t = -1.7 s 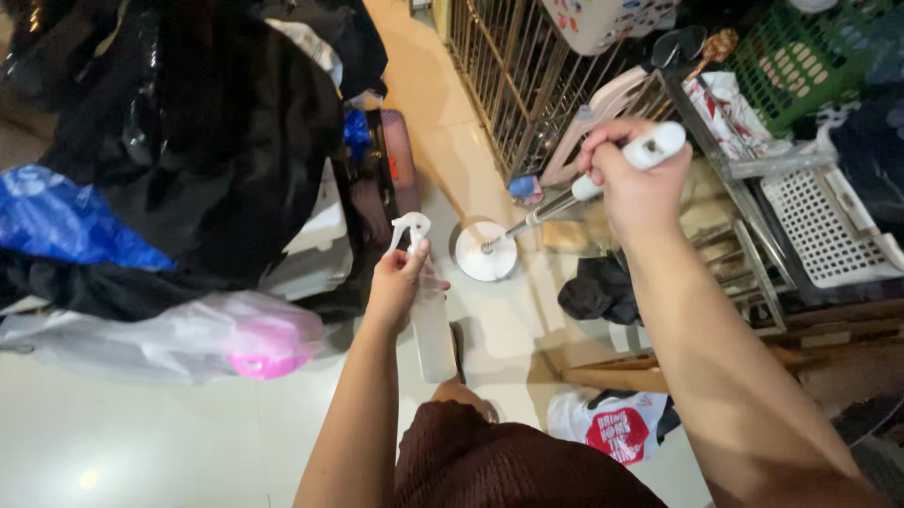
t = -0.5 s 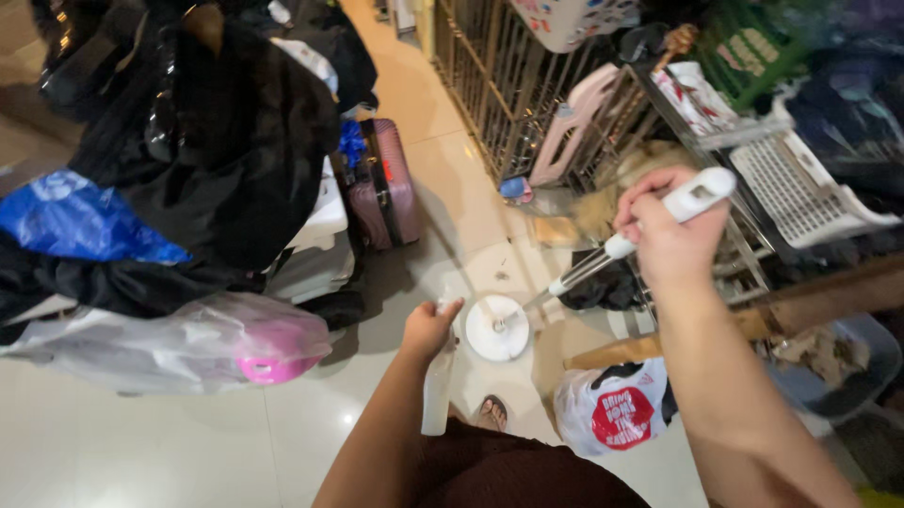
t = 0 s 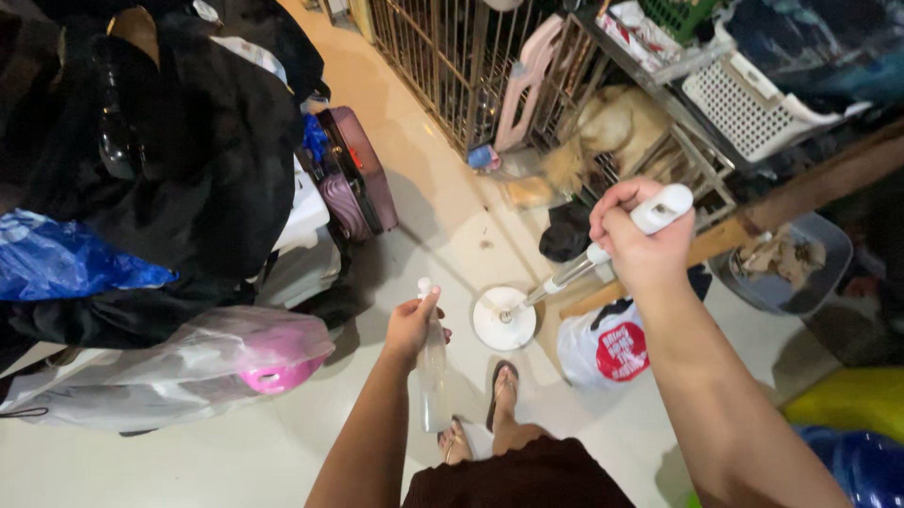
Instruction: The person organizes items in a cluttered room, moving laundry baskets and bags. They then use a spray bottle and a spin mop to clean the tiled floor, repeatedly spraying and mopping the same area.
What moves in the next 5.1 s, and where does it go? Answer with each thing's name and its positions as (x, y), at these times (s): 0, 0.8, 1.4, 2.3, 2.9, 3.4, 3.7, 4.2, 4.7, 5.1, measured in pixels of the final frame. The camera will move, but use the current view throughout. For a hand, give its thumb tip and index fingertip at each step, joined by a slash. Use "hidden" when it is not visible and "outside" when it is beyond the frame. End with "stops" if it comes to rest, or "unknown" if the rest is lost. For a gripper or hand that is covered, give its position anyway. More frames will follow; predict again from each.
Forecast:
white spin mop: (568, 274) (637, 349) (683, 344) (673, 350) (611, 354) (585, 358) (584, 358) (652, 362) (705, 373) (700, 364)
translucent spray bottle: (432, 364) (478, 404) (516, 416) (483, 436) (454, 474) (449, 503) outside (491, 454) (537, 419) (548, 416)
left hand: (436, 290)/(437, 316) (481, 328)/(479, 342) (501, 338)/(506, 355) (449, 363)/(458, 378) (410, 409)/(414, 415) (389, 441)/(407, 453) (392, 443)/(410, 455) (470, 381)/(474, 394) (533, 341)/(534, 361) (549, 339)/(547, 358)
right hand: (607, 213)/(608, 208) (678, 272)/(679, 266) (711, 263)/(719, 259) (680, 273)/(692, 268) (599, 273)/(608, 266) (568, 271)/(577, 266) (569, 272)/(577, 265) (684, 273)/(696, 264) (751, 295)/(772, 290) (738, 288)/(758, 282)

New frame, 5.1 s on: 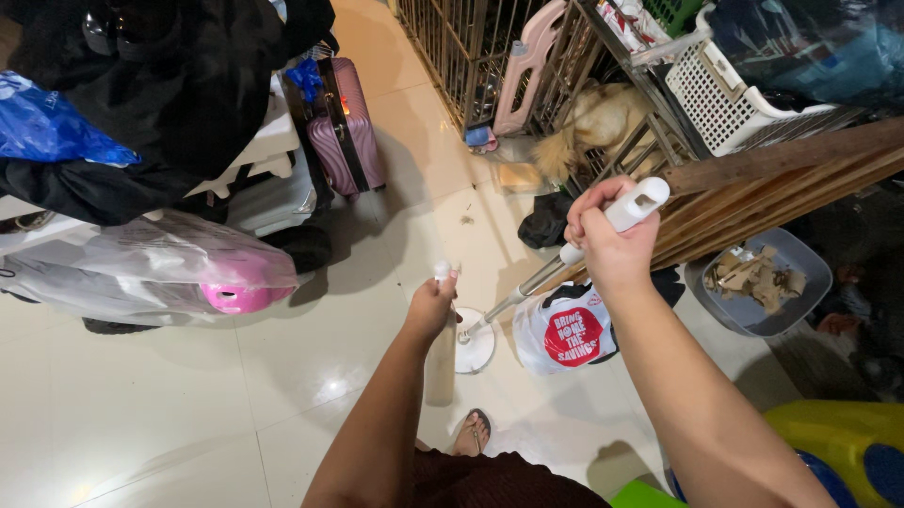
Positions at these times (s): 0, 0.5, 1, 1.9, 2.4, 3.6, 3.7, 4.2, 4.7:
white spin mop: (541, 275) (539, 277) (536, 277) (390, 307) (355, 321) (624, 410) (631, 437) outside outside
translucent spray bottle: (441, 344) (431, 345) (440, 343) (349, 388) (320, 450) (410, 361) (405, 369) (441, 404) (459, 428)
left hand: (455, 273)/(453, 295) (441, 273)/(441, 294) (449, 269)/(449, 293) (322, 316)/(333, 336) (282, 379)/(294, 403) (469, 339)/(453, 337) (466, 352)/(450, 349) (513, 407)/(492, 401) (534, 402)/(509, 397)
right hand: (583, 210)/(595, 202) (581, 209)/(591, 200) (571, 209)/(578, 200) (355, 236)/(358, 232) (297, 256)/(299, 246) (783, 414)/(807, 414) (807, 455)/(832, 462) outside outside

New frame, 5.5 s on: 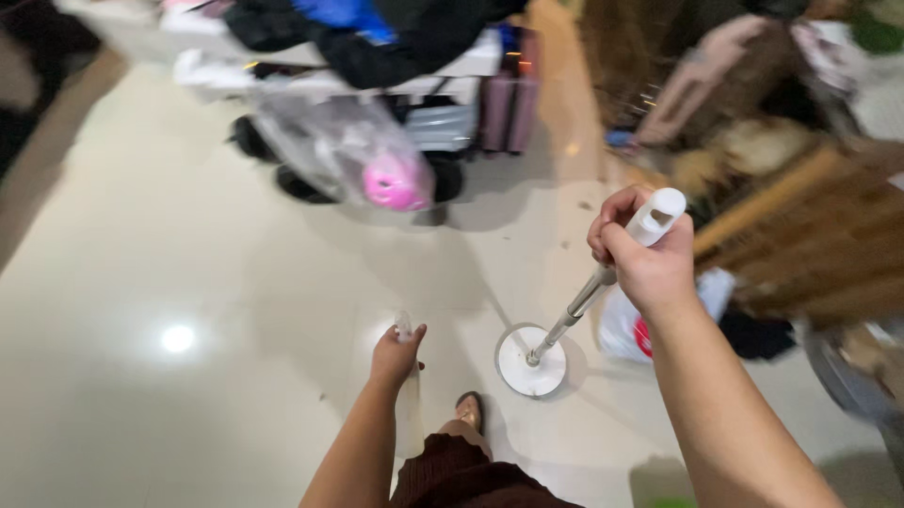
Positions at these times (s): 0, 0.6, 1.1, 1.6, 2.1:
white spin mop: (589, 291) (412, 286) (509, 288) (666, 306) (724, 372)
translucent spray bottle: (410, 381) (383, 441) (470, 449) (536, 481) outside
left hand: (424, 328)/(407, 333) (361, 380)/(359, 391) (422, 398)/(420, 407) (490, 429)/(485, 447) (515, 448)/(505, 455)
right hand: (607, 231)/(609, 223) (428, 213)/(416, 205) (494, 210)/(491, 207) (634, 212)/(631, 206) (729, 274)/(742, 274)

